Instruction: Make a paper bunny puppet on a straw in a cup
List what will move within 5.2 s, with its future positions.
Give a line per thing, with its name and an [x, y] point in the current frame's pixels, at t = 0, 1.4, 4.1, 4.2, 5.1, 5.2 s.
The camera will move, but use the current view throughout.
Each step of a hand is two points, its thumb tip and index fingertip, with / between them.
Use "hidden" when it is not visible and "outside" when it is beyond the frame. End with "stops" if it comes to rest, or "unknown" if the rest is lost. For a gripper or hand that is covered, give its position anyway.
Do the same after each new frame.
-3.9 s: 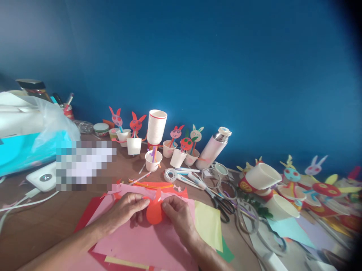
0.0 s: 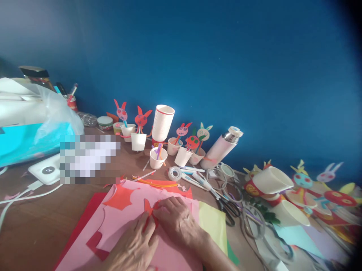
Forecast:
small roll of clear tape: [175, 173] [175, 173] [176, 172] [179, 173] [178, 194] [177, 194]
right hand: [159, 219]/[154, 216] [166, 209]/[160, 208] [180, 181]/[180, 178] [182, 181]/[182, 179] [182, 205]/[180, 199] [182, 206]/[180, 199]

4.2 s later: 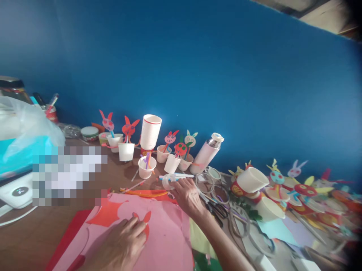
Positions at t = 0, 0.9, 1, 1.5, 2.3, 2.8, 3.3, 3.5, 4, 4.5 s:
small roll of clear tape: [168, 181] [166, 203] [166, 203] [165, 206] hidden hidden hidden hidden hidden hidden
right hand: [171, 189]/[171, 187] [172, 213]/[169, 208] [171, 214]/[169, 208] [170, 218]/[169, 213] outside/[145, 263] [142, 270]/[143, 265] outside/[142, 266] outside/[142, 266] stops

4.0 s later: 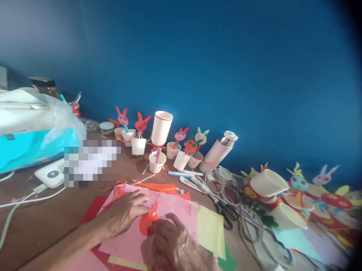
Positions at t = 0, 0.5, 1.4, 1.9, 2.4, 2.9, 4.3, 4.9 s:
small roll of clear tape: hidden hidden [157, 223] [151, 204] [152, 203] [154, 204] [155, 212] [152, 207]
left hand: [142, 209]/[149, 216] [138, 205]/[147, 215] [154, 210]/[159, 213] [146, 207]/[159, 190] [148, 215]/[153, 190] [151, 216]/[153, 190] [158, 220]/[162, 200] [148, 217]/[153, 192]
right hand: [151, 261]/[150, 251] [152, 260]/[150, 253] [160, 240]/[156, 228] [149, 221]/[152, 205] [150, 215]/[152, 190] [152, 216]/[154, 195] [158, 212]/[159, 205] [165, 196]/[162, 204]

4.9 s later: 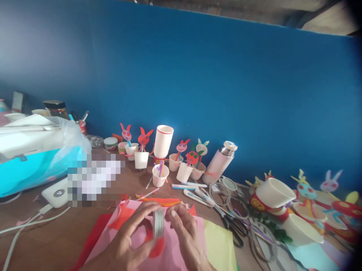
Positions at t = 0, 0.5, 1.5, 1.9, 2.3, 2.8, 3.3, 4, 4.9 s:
left hand: [154, 236]/[159, 208] [153, 230]/[156, 205] [151, 238]/[156, 204] [153, 225]/[158, 206] [157, 231]/[159, 207] [162, 240]/[161, 212] [162, 235]/[158, 211] [162, 239]/[159, 215] [160, 239]/[157, 212]
right hand: [170, 211]/[168, 220] [158, 227]/[156, 228] [157, 229]/[157, 234] [153, 236]/[154, 236] [158, 234]/[160, 242] [160, 229]/[157, 239] [158, 236]/[158, 235] [162, 242]/[159, 238] [160, 248]/[156, 235]

